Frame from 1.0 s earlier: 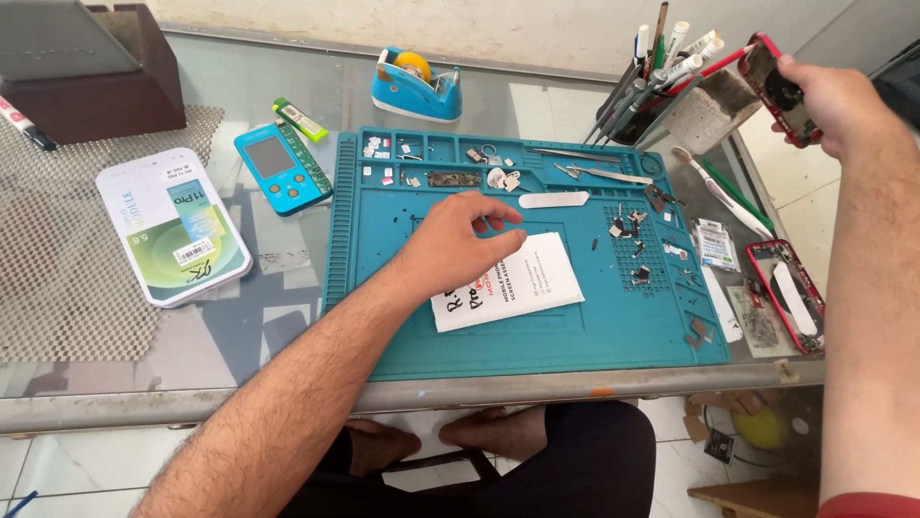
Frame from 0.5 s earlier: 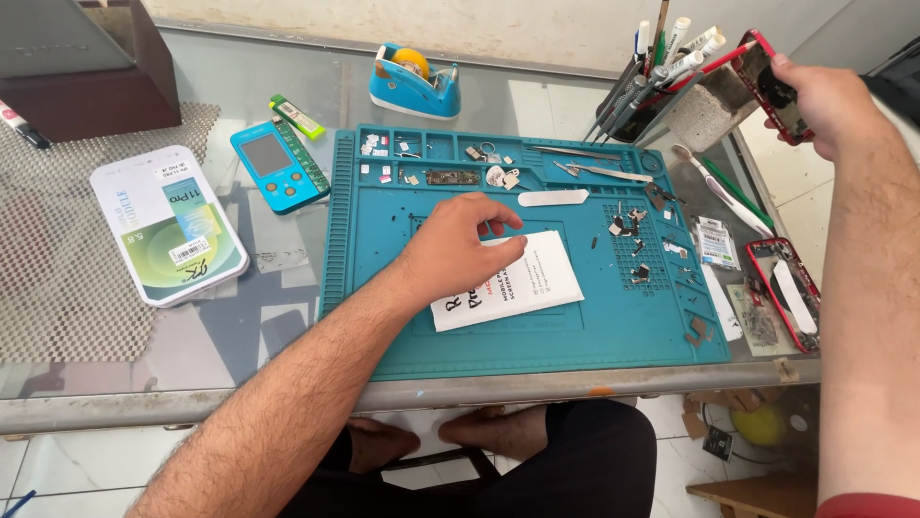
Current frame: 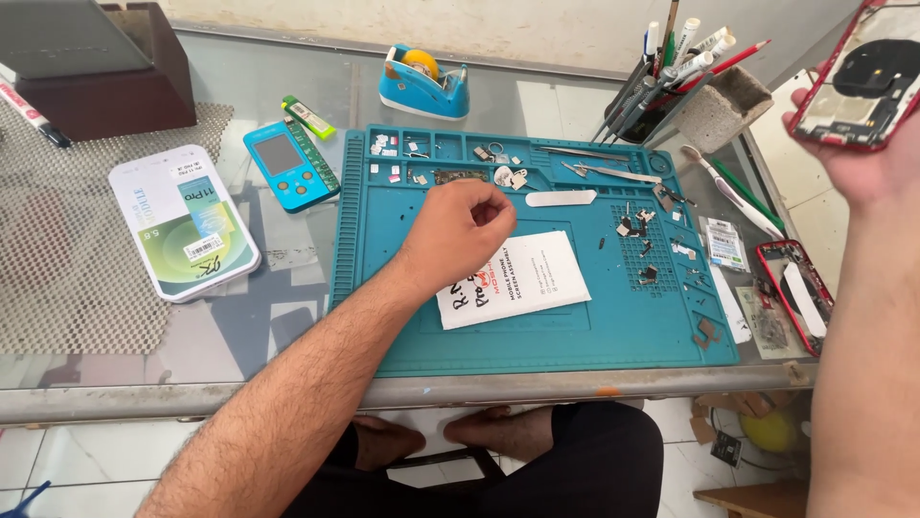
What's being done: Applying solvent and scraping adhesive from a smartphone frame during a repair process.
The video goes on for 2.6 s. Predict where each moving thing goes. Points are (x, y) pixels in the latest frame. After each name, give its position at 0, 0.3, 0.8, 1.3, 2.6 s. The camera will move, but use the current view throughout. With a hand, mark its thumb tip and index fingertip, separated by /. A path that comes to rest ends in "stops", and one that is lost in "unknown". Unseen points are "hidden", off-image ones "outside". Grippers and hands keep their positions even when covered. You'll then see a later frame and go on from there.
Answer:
red smartphone frame: (867, 75) (643, 169) (533, 199) (510, 228) (499, 275)
flat white plastic scraper: (561, 199) (561, 199) hidden hidden (547, 234)
left hand: (509, 213)/(513, 228) (512, 201)/(529, 213) (496, 178)/(522, 189) (489, 187)/(492, 217) (492, 327)/(505, 233)
right hand: (900, 73)/(832, 65) (710, 126)/(615, 139) (604, 150)/(541, 159) (564, 203)/(558, 195) (540, 243)/(533, 234)

